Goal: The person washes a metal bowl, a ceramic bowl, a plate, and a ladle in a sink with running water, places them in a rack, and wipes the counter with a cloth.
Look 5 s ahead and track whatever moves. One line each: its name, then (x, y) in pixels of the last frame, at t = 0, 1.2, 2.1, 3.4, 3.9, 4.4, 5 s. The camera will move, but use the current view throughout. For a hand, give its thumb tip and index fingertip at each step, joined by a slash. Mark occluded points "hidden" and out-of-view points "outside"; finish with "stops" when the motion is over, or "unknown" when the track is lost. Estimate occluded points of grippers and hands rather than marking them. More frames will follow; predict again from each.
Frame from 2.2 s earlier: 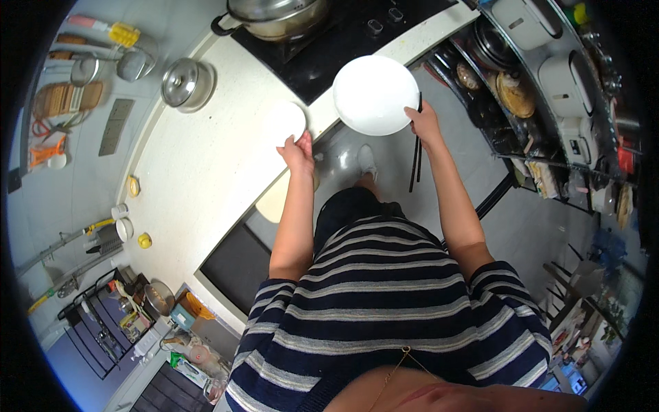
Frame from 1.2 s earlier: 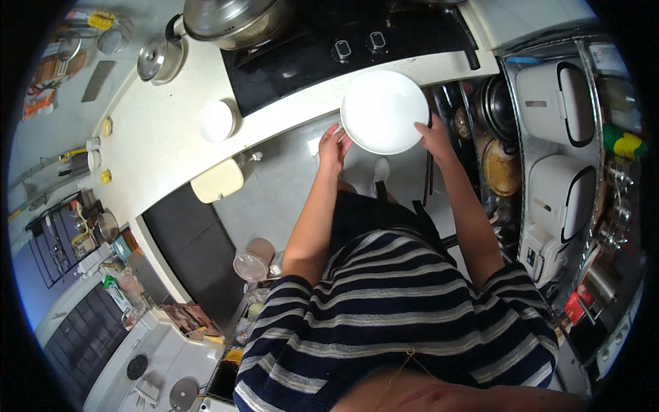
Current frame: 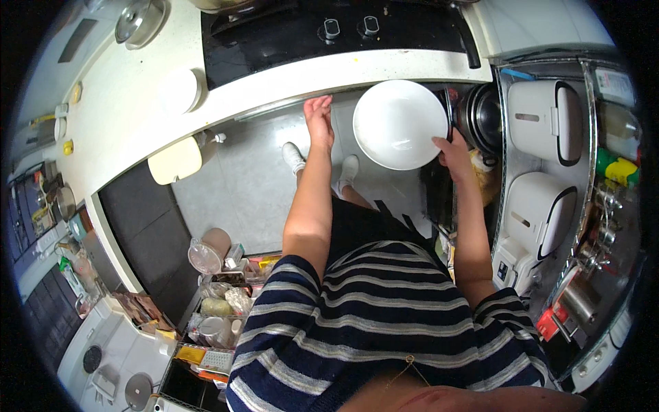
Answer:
large white plate: (401, 125) (359, 119) (368, 95) (371, 94) (371, 94) (371, 94) hidden
small white bowl: (180, 92) (180, 92) (180, 92) (372, 133) (400, 126) (398, 112) hidden
pair of black chopsticks: (451, 139) (376, 110) (353, 105) (414, 166) (430, 144) (388, 120) (290, 160)
pull-out dish rack drawer: (329, 100) (360, 150) (359, 138) stops
left hand: (325, 107)/(317, 96) (337, 185)/(347, 189) (318, 176)/(327, 181) (360, 138)/(355, 131) (344, 149)/(345, 143) (331, 148)/(334, 153) (284, 166)/(289, 150)
right hand: (434, 137)/(434, 130) (376, 118)/(381, 116) (345, 108)/(355, 104) (388, 132)/(391, 141) (392, 136)/(405, 124) (388, 122)/(390, 119) (253, 146)/(252, 145)

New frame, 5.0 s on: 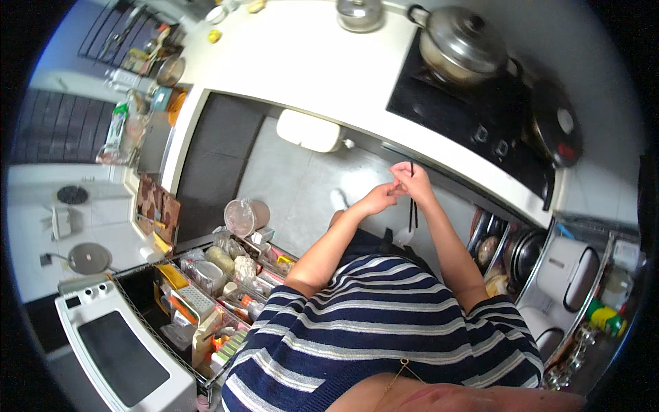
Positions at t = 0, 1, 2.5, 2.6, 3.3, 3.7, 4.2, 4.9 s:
pair of black chopsticks: (413, 198) (155, 155) hidden hidden hidden hidden hidden hidden
steel ladle with wooden handle: (152, 219) (152, 219) (148, 218) (149, 219) (131, 169) (132, 142) (175, 60) outside
left hand: (400, 198)/(409, 191) (164, 164)/(165, 167) (157, 217)/(155, 222) (158, 219)/(157, 224) (132, 170)/(135, 165) (136, 143)/(143, 140) (195, 73)/(195, 64) outside
right hand: (397, 171)/(394, 169) (150, 155)/(151, 157) (137, 198)/(137, 199) (142, 197)/(143, 199) (134, 161)/(125, 168) (139, 144)/(130, 147) (165, 58)/(172, 49) outside

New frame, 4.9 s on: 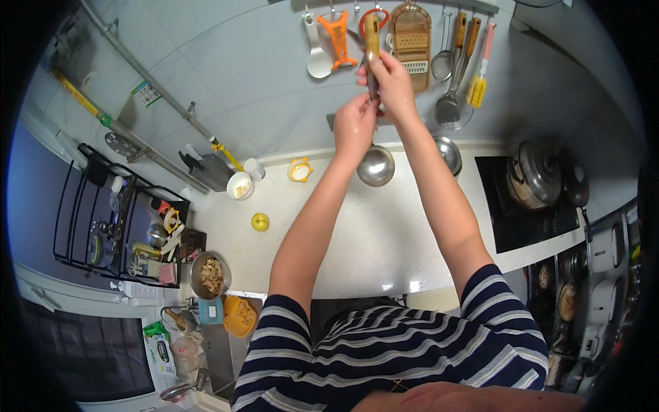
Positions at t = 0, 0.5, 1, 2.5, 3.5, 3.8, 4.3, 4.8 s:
steel ladle with wooden handle: (374, 103) (374, 82) (351, 93) stops
off-white wiping cloth: hidden hidden hidden (205, 343) (213, 354) (224, 366) (237, 368) (232, 374)
left hand: (376, 102)/(380, 104) (374, 75)/(378, 76) (337, 216)/(338, 211) (253, 369)/(252, 365) (204, 362)/(206, 357) (206, 374)/(199, 377) (232, 373)/(231, 364) (226, 374)/(232, 375)
right hand: (370, 55)/(361, 51) (357, 35)/(355, 38) (344, 138)/(347, 121) (205, 345)/(196, 338) (217, 359)/(217, 355) (219, 363)/(223, 361) (226, 363)/(231, 364) (245, 361)/(248, 356)

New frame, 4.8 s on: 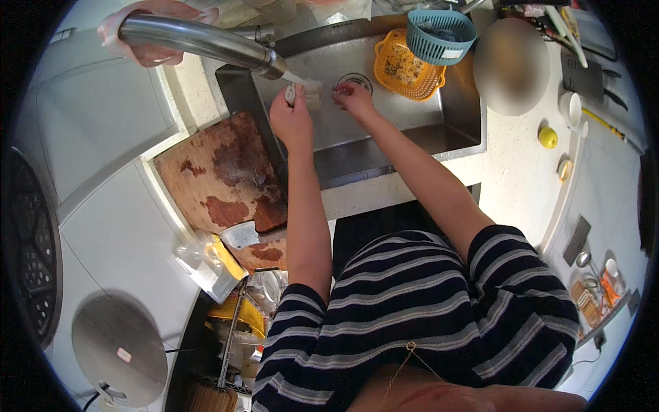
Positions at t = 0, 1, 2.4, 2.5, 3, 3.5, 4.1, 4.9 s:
off-white wiping cloth: (305, 95) (308, 85) (322, 86) (322, 83) (315, 84) (308, 86) (297, 98) (311, 75)
metal sink drain strainer: (355, 84) (354, 90) (401, 60) (404, 59) (354, 90) stops
left hand: (301, 85)/(297, 90) (315, 79)/(308, 81) (326, 82)/(322, 85) (325, 80)/(322, 84) (315, 78)/(311, 79) (292, 87)/(295, 81) (284, 82)/(297, 72) (289, 69)/(310, 63)
right hand: (327, 93)/(330, 89) (354, 105)/(353, 103) (404, 59)/(413, 44) (413, 61)/(421, 44) (354, 102)/(354, 94) (312, 62)/(305, 57) (295, 101)/(295, 85) (300, 75)/(298, 54)

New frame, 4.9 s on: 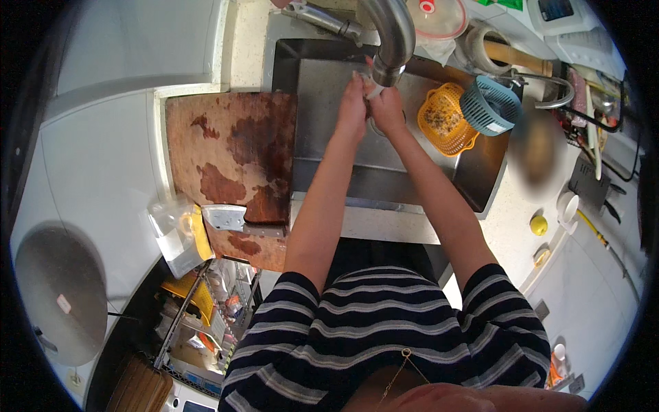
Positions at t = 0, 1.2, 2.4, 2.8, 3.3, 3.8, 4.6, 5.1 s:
off-white wiping cloth: (369, 89) (360, 144) (469, 214) (486, 243) (449, 319) (416, 358) (419, 337) (453, 336)
steel faucet lever: (353, 32) (355, 31) (414, 81) hidden hidden hidden hidden hidden
left hand: (353, 73)/(371, 77) (371, 143)/(359, 134) (456, 215)/(460, 191) (490, 220)/(486, 215) (456, 317)/(461, 313) (417, 357)/(419, 358) (406, 343)/(411, 344) (445, 338)/(453, 338)
right hand: (361, 84)/(366, 63) (360, 39)/(353, 40) (494, 217)/(490, 212) (501, 251)/(501, 245) (448, 324)/(450, 320) (407, 362)/(411, 362) (406, 335)/(413, 337) (452, 331)/(459, 335)

